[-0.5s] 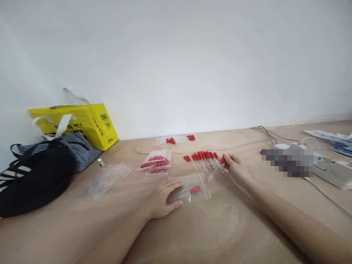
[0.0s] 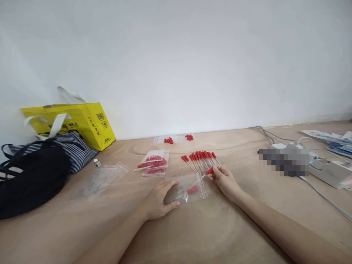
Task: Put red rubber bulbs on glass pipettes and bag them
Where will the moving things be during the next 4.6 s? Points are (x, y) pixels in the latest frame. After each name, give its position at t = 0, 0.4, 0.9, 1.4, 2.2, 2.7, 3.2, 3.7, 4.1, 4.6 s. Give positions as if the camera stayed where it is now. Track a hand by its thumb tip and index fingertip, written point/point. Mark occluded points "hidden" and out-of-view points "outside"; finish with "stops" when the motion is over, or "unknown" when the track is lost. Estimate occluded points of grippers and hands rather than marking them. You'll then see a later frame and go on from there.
glass pipette with red bulb: (203, 177) (188, 186) (183, 190) (183, 190) (183, 190) hidden hidden hidden hidden hidden
glass pipette with red bulb: hidden hidden (196, 164) (193, 163) (213, 172) (208, 175) (191, 191) hidden hidden hidden
glass pipette with red bulb: (189, 164) (189, 164) (189, 164) (189, 164) (189, 164) (189, 164) (189, 164) (189, 164) (185, 162) (215, 172)
right hand: (213, 166)/(213, 170) (196, 179)/(198, 181) (199, 166)/(199, 168) (185, 164)/(188, 163) (204, 176)/(216, 158) (210, 168)/(213, 167) (198, 189)/(199, 190) (187, 170)/(187, 167) (183, 164)/(180, 155) (215, 167)/(220, 165)

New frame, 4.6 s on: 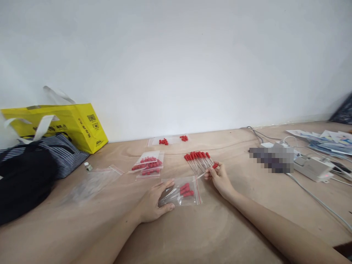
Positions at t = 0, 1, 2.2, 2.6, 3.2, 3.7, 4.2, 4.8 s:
clear zip bag: (180, 192) (179, 190) (180, 189) (180, 188) (179, 187) (180, 186) (180, 185) (183, 184)
glass pipette with red bulb: (208, 172) (186, 185) hidden hidden hidden hidden hidden hidden
glass pipette with red bulb: hidden hidden (197, 157) (206, 174) (186, 189) hidden hidden hidden
left hand: (172, 206)/(174, 181) (173, 206)/(175, 180) (174, 207)/(176, 184) (174, 206)/(176, 184) (174, 206)/(176, 182) (174, 205)/(176, 181) (174, 205)/(178, 184) (169, 181)/(178, 177)
right hand: (209, 167)/(214, 165) (188, 179)/(191, 180) (193, 158)/(195, 154) (203, 170)/(208, 159) (194, 187)/(195, 184) (193, 188)/(193, 190) (191, 188)/(193, 191) (202, 188)/(202, 180)

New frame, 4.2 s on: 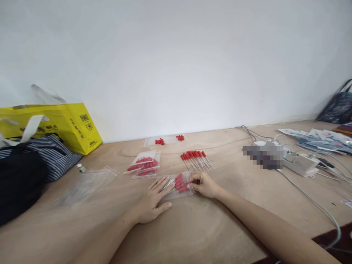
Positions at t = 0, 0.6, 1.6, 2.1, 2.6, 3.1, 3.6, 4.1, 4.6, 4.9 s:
clear zip bag: (176, 185) (180, 183) (173, 175) (172, 175) (171, 175) (171, 176) (172, 171) (169, 162) stops
clear zip bag: hidden hidden hidden hidden hidden hidden hidden hidden (93, 182) (116, 176)
left hand: (170, 204)/(175, 184) (165, 181)/(174, 177) (163, 187)/(167, 188) (175, 185)/(178, 185) (176, 184)/(178, 185) (165, 185)/(166, 187) (169, 181)/(174, 180) (154, 174)/(157, 166) (93, 187)/(93, 189) (115, 187)/(122, 181)
right hand: (187, 187)/(189, 189) (198, 187)/(198, 179) (187, 178)/(189, 182) (184, 182)/(184, 185) (183, 183)/(183, 186) (187, 182)/(184, 185) (184, 181)/(182, 180) (191, 182)/(188, 182) stops

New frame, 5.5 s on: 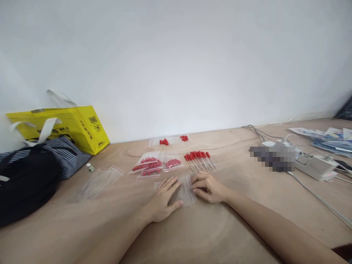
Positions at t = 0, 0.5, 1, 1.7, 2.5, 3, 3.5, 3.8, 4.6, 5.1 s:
glass pipette with red bulb: hidden (211, 161) (206, 160) (204, 169) (181, 190) stops
glass pipette with red bulb: hidden hidden hidden hidden hidden (211, 161) (213, 161) (213, 161) (202, 176) (184, 193)
left hand: (181, 203)/(182, 182) (176, 198)/(176, 181) (177, 199)/(177, 183) (177, 199)/(178, 182) (175, 203)/(176, 181) (171, 206)/(175, 188) stops
right hand: (194, 192)/(191, 193) (197, 216)/(184, 195) (199, 153)/(203, 156) (207, 157)/(208, 159) (189, 186)/(191, 187) (191, 185)/(188, 188) (209, 154)/(211, 155) (206, 149)/(208, 148) (207, 167)/(208, 167) (195, 190)/(192, 194)

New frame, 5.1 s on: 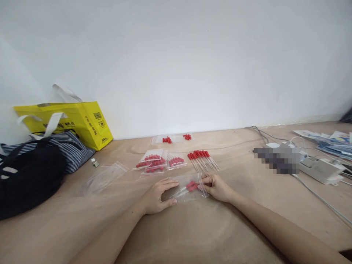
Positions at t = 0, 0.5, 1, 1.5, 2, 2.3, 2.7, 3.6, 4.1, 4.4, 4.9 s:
glass pipette with red bulb: (212, 160) (212, 160) (213, 154) (210, 173) (191, 192) (188, 193) (186, 194) (186, 194) (186, 194) hidden hidden
glass pipette with red bulb: hidden hidden hidden hidden hidden (212, 160) (213, 162) (212, 172) (210, 177) (207, 181) (196, 185)
right hand: (199, 188)/(196, 192) (208, 154)/(210, 156) (211, 146)/(212, 151) (216, 162)/(215, 160) (201, 189)/(199, 192) (198, 188)/(198, 191) (210, 160)/(209, 161) (211, 166)/(214, 158) (208, 171)/(212, 166) (209, 174)/(213, 170) (201, 186)/(201, 180)

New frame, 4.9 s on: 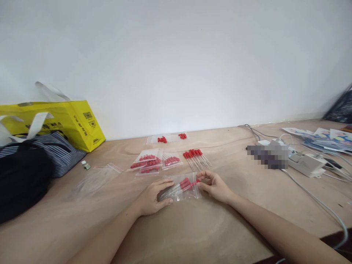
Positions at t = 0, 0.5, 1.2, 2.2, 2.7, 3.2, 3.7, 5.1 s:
glass pipette with red bulb: hidden hidden (205, 159) (205, 158) (209, 161) (196, 179) (186, 191) hidden
left hand: (172, 201)/(175, 184) (172, 201)/(176, 183) (172, 200)/(174, 179) (172, 202)/(173, 182) (172, 202)/(174, 181) (172, 201)/(174, 182) (172, 201)/(174, 181) (178, 214)/(180, 199)
right hand: (196, 185)/(197, 179) (193, 187)/(195, 185) (189, 191)/(190, 190) (199, 155)/(201, 156) (208, 153)/(208, 151) (205, 172)/(201, 168) (198, 190)/(193, 175) (201, 200)/(193, 192)

